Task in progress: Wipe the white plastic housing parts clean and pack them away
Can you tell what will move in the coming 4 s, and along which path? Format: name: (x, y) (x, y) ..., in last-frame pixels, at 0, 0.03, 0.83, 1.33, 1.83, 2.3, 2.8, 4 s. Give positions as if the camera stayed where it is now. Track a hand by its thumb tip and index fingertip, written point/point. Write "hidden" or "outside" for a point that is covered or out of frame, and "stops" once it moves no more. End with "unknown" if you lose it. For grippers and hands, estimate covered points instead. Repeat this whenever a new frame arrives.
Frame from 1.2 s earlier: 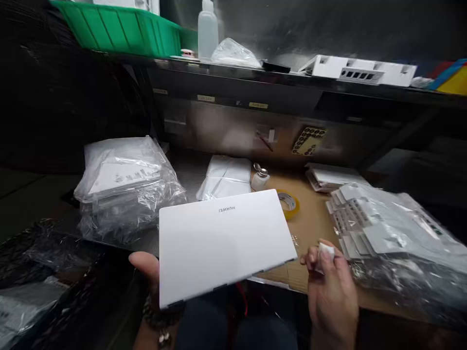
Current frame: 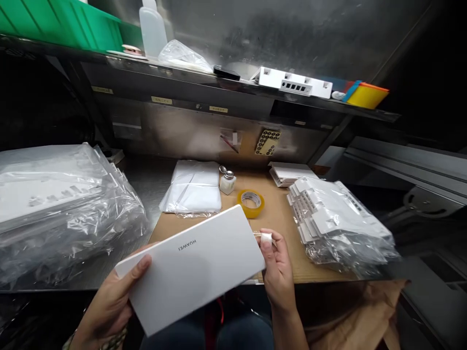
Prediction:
white plastic Huawei housing: (194, 269) (194, 263) (222, 249) (218, 245) (194, 237) (187, 239) (170, 250) (194, 275)
small white wiping cloth: (266, 239) (267, 238) (285, 231) (288, 244) (167, 302) (165, 304) (248, 247) (261, 214)
left hand: (153, 259)/(157, 243) (157, 256)/(159, 244) (181, 284)/(194, 267) (171, 246)/(198, 228) (183, 246)/(170, 208) (177, 247)/(155, 210) (123, 264)/(131, 222) (160, 298)/(148, 251)
right hand: (265, 240)/(261, 232) (266, 240)/(263, 231) (290, 227)/(280, 222) (293, 241)/(282, 232) (176, 304)/(165, 298) (181, 300)/(168, 297) (253, 247)/(250, 243) (261, 218)/(260, 214)

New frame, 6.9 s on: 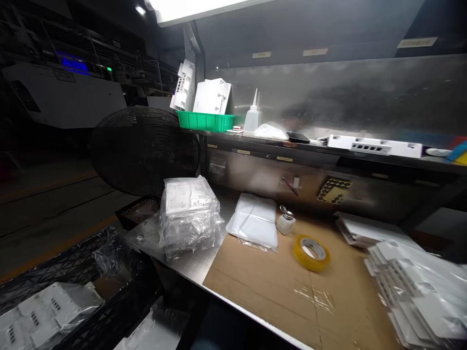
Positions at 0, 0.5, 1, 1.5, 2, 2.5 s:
white plastic Huawei housing: hidden hidden (243, 310) (331, 309) (344, 317) (350, 323)

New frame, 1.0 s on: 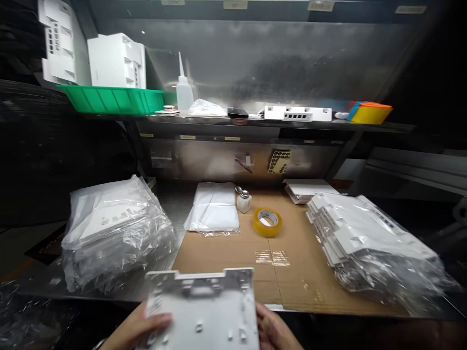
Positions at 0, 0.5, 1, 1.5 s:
white plastic Huawei housing: (202, 313) (284, 267) (295, 268) (299, 271)
right hand: (261, 325)/(233, 302) (329, 277)/(314, 269) (334, 277)/(323, 269) (335, 279)/(325, 274)

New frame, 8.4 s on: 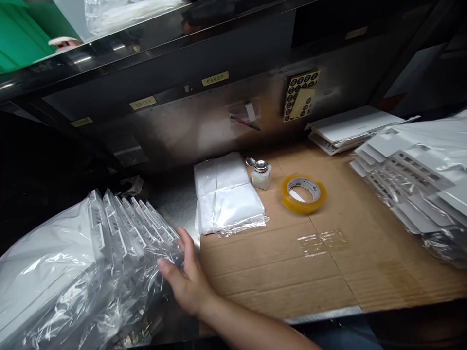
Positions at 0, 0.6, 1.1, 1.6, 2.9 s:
white plastic Huawei housing: (47, 262) (42, 270) (58, 262) stops
clear plastic bag: (51, 272) (44, 280) (48, 281) stops
stack of bagged white housings: (84, 277) outside outside outside outside
right hand: (158, 263)/(178, 229) (166, 262)/(172, 241) (166, 272)/(178, 253) (167, 270)/(180, 260) (170, 267)/(182, 260)

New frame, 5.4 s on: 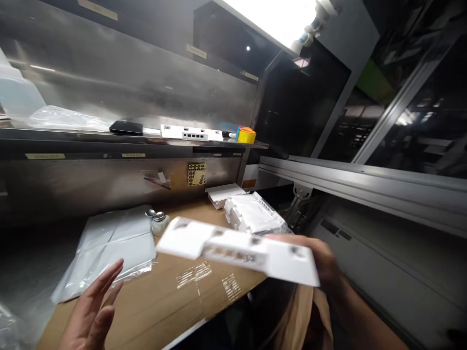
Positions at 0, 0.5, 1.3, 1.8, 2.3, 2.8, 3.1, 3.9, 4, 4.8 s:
white plastic Huawei housing: (237, 251) outside outside (107, 333) (103, 345) (107, 343) (102, 348) (111, 332) (100, 346) outside
right hand: (283, 250)/(274, 235) (160, 305)/(139, 301) (179, 307)/(168, 294) (200, 287)/(196, 265) (201, 303)/(190, 283) (195, 306)/(187, 289) (188, 301)/(182, 283) (192, 305)/(181, 306) (181, 313)/(162, 317) (171, 230)/(175, 230)

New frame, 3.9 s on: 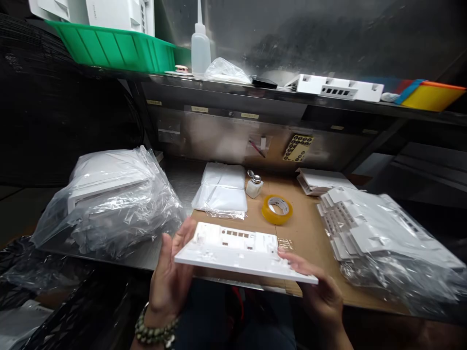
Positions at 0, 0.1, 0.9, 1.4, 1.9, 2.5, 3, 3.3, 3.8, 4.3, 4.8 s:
white plastic Huawei housing: (241, 253) (231, 256) (186, 221) (204, 220) (222, 224) (225, 230) (221, 231) (202, 226) (213, 226) (190, 245) (198, 248)
small white wiping cloth: hidden hidden (275, 193) (203, 252) (233, 265) (212, 287) (204, 285) (245, 256) (207, 285) (275, 247) (273, 239)
left hand: (170, 235)/(195, 233) (181, 237)/(199, 229) (185, 244)/(199, 220) (200, 250)/(219, 223) (215, 251)/(212, 219) (219, 245)/(214, 216) (218, 245)/(213, 217) (213, 237)/(195, 209) (213, 243)/(197, 215) (162, 275)/(148, 236) (169, 278)/(152, 234)
right hand: (301, 279)/(293, 273) (293, 279)/(279, 271) (270, 196)/(271, 196) (213, 259)/(206, 251) (239, 270)/(232, 259) (221, 293)/(209, 285) (220, 287)/(210, 280) (245, 266)/(239, 252) (214, 286)/(207, 275) (277, 252)/(275, 240) (279, 244)/(274, 239)

